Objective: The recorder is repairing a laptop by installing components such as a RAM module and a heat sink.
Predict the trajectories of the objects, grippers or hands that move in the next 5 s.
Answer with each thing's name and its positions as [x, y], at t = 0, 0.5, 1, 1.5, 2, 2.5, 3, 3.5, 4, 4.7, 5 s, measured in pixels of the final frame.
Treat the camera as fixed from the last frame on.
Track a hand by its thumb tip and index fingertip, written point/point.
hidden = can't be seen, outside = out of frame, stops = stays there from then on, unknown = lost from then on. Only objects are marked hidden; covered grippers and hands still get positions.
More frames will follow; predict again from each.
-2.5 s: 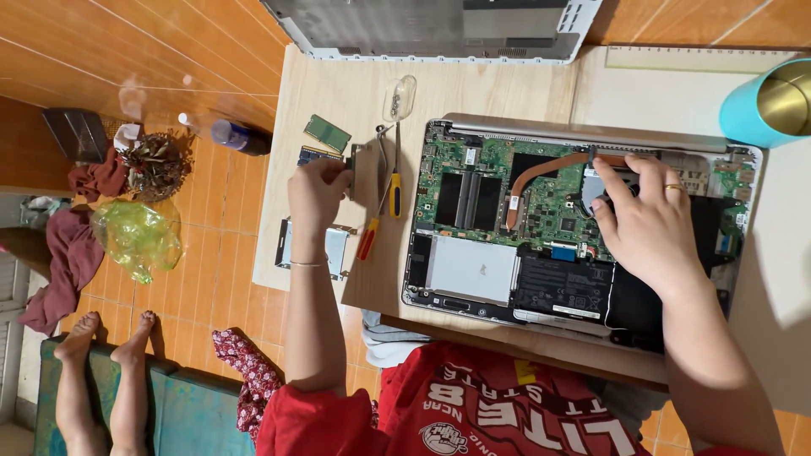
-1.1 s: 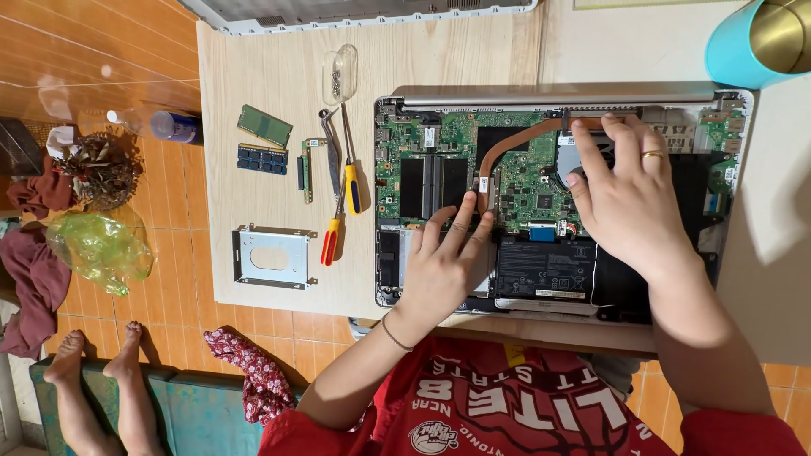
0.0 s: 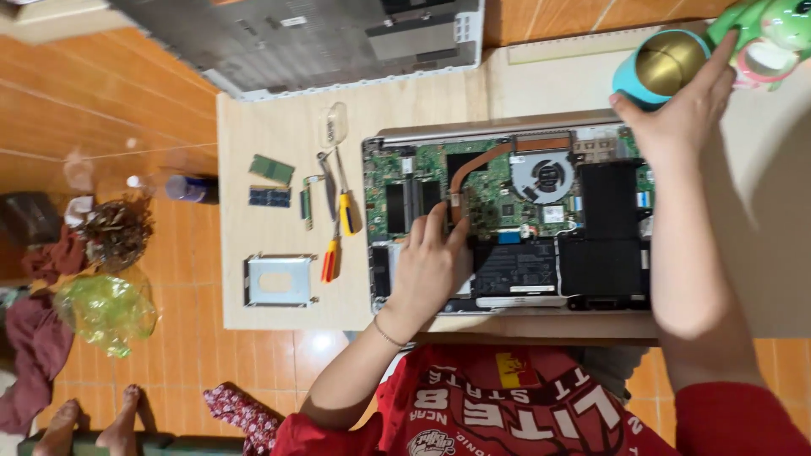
teal tin can with gold interior: [661, 70] [663, 75] [570, 173] [556, 205] [559, 211] [559, 212] [564, 213] [562, 216] [564, 213] [566, 215] [569, 218]
red and yellow screwdriver: [333, 246] [340, 241] [323, 252] [475, 261] [507, 272] [507, 273] [507, 270] [517, 270] [506, 259] [504, 258] [504, 266]
left hand: [456, 249]/[464, 219] [341, 257]/[326, 244] [307, 264]/[312, 254] [471, 284]/[459, 253] [513, 296]/[495, 270] [518, 291]/[501, 272] [514, 285]/[498, 267] [524, 285]/[512, 269] [517, 281]/[497, 259] [512, 282]/[498, 256] [510, 289]/[494, 266]
right hand: [622, 111]/[735, 42] [629, 118]/[712, 55] [545, 216]/[601, 130] [534, 227]/[585, 188] [537, 223]/[592, 199] [532, 221]/[593, 197] [539, 221]/[604, 202] [540, 225]/[599, 209] [537, 223]/[600, 199] [541, 221]/[605, 198] [542, 224]/[611, 203]

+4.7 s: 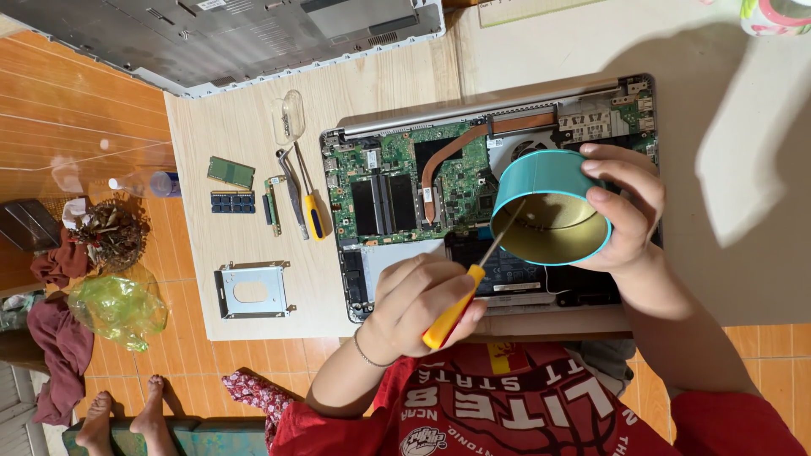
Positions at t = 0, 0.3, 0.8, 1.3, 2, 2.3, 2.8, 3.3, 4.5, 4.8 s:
teal tin can with gold interior: [551, 208] [556, 211] [549, 211] [548, 209] [545, 210] [542, 207] [539, 209] [540, 207] [539, 39] [539, 39]
red and yellow screwdriver: [475, 274] [475, 282] [479, 276] [465, 268] [449, 253] [456, 269] [475, 271] [448, 273] [346, 257] [354, 251]
left hand: [488, 296]/[466, 273] [485, 305]/[463, 284] [492, 293]/[468, 277] [471, 285]/[453, 269] [447, 266]/[430, 251] [453, 276]/[431, 263] [481, 279]/[459, 269] [449, 283]/[427, 270] [325, 258]/[327, 256] [338, 250]/[340, 251]
right hand: [526, 214]/[593, 191] [527, 217]/[600, 197] [525, 217]/[585, 199] [520, 218]/[576, 196] [516, 220]/[568, 182] [520, 213]/[568, 190] [518, 218]/[562, 197] [520, 218]/[564, 190] [525, 109]/[544, 76] [450, 216]/[440, 205]

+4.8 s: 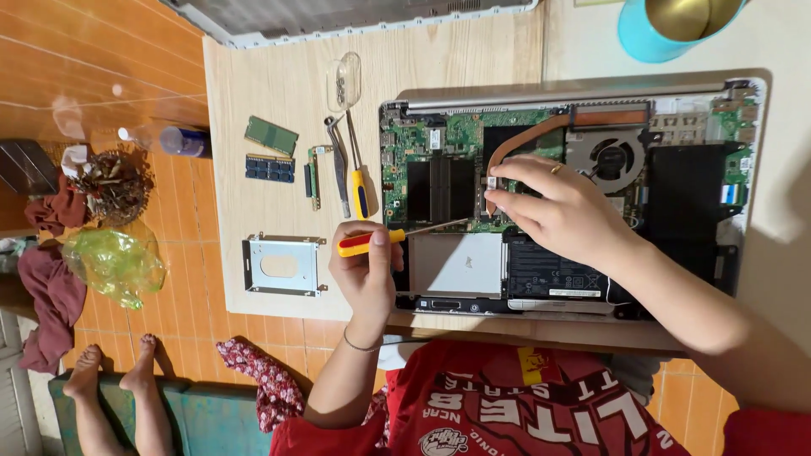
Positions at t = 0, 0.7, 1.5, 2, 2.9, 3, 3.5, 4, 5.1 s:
red and yellow screwdriver: [397, 236] [405, 233] [406, 228] [405, 227] [358, 229] [362, 228] [405, 251] [415, 251] [432, 249]
left hand: [380, 233]/[380, 234] [390, 225]/[389, 230] [394, 221]/[392, 227] [393, 220]/[391, 226] [334, 232]/[333, 229] [345, 236]/[335, 228] [399, 268]/[393, 248] [415, 261]/[404, 250] [433, 255]/[425, 246]
right hand: [501, 210]/[493, 198] [493, 212]/[493, 202] [482, 227]/[492, 203] [480, 223]/[494, 205] [478, 220]/[486, 192] stops

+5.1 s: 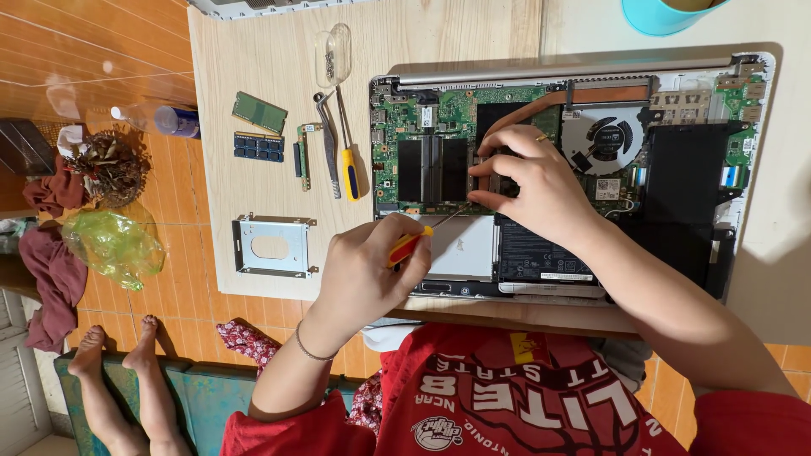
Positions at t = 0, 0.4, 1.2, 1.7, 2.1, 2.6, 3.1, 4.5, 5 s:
red and yellow screwdriver: [424, 233] [440, 239] [469, 213] hidden hidden hidden hidden hidden hidden
left hand: [425, 240]/[417, 230] [443, 244]/[429, 245] [450, 213]/[446, 204] [482, 228]/[499, 218] [463, 227]/[485, 221] [483, 233]/[489, 228] [479, 235]/[498, 235] [451, 212]/[446, 211] [480, 221]/[490, 191]

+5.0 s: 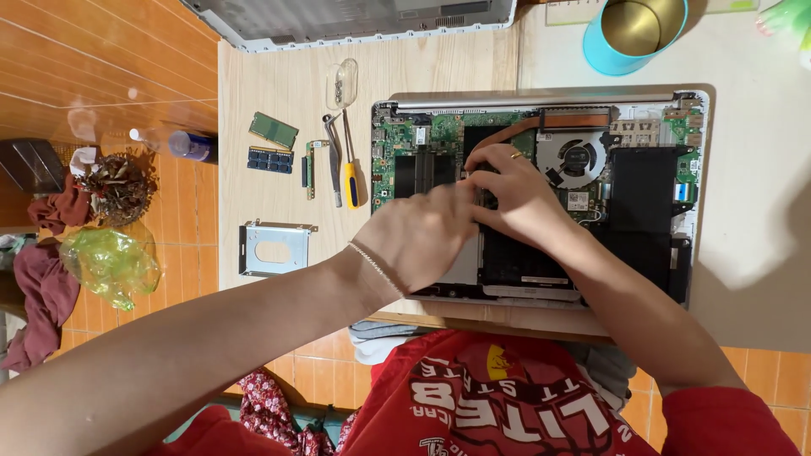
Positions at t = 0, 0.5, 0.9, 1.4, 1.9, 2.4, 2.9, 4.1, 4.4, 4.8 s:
teal tin can with gold interior: [632, 32] [632, 32] [632, 32] [632, 32] [635, 28] [631, 28] [566, 171] [571, 193] stops
red and yellow screwdriver: hidden hidden [368, 170] [351, 248] [342, 269] [357, 270] [361, 262] [513, 268] stops
left hand: [465, 220]/[474, 194] [419, 238]/[427, 223] [362, 199]/[373, 171] [357, 259]/[353, 240] [349, 276]/[335, 264] [350, 280]/[345, 267] [366, 271]/[350, 274] [513, 283]/[500, 272] stops
right hand: [467, 209]/[468, 188] [466, 207]/[469, 190] [473, 287]/[460, 247] [468, 304]/[465, 281] [606, 68]/outside [605, 74]/outside [541, 196]/[607, 131] [538, 221]/[595, 178] stops

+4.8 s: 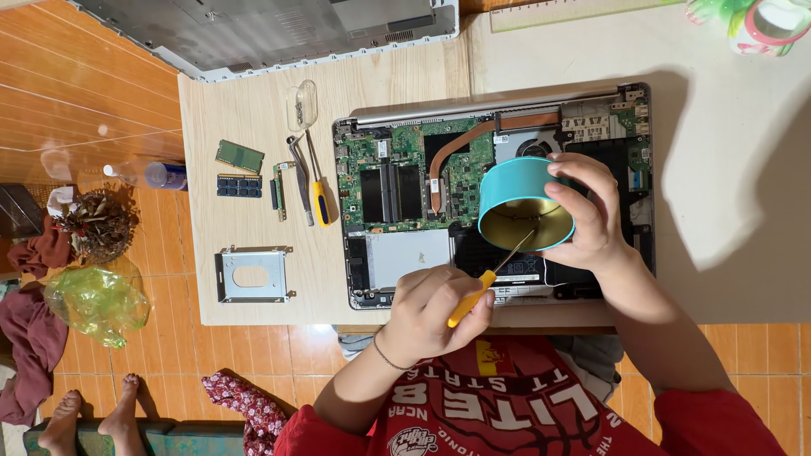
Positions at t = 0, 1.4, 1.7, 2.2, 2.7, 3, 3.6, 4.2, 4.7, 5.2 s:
teal tin can with gold interior: [526, 205] [521, 197] [577, 82] [588, 28] [578, 24] stops
red and yellow screwdriver: [487, 279] [452, 278] [383, 262] [356, 252] [367, 214] [370, 208] [373, 203] [372, 203] [343, 203] [368, 193]
left hand: [489, 292]/[475, 284] [448, 287]/[432, 281] [373, 272]/[362, 269] [342, 257]/[338, 261] [354, 216]/[350, 219] [359, 210]/[355, 215] [361, 204]/[358, 207] [361, 204]/[358, 207] [329, 204]/[327, 210] [359, 194]/[346, 193]
right hand: [507, 228]/[550, 186] [503, 227]/[540, 174] [547, 134]/[619, 51] [561, 74]/outside [446, 217]/[438, 142] [442, 217]/[437, 141] [442, 196]/[440, 171] [438, 204]/[434, 173] [448, 190]/[435, 175] [444, 189]/[442, 171]

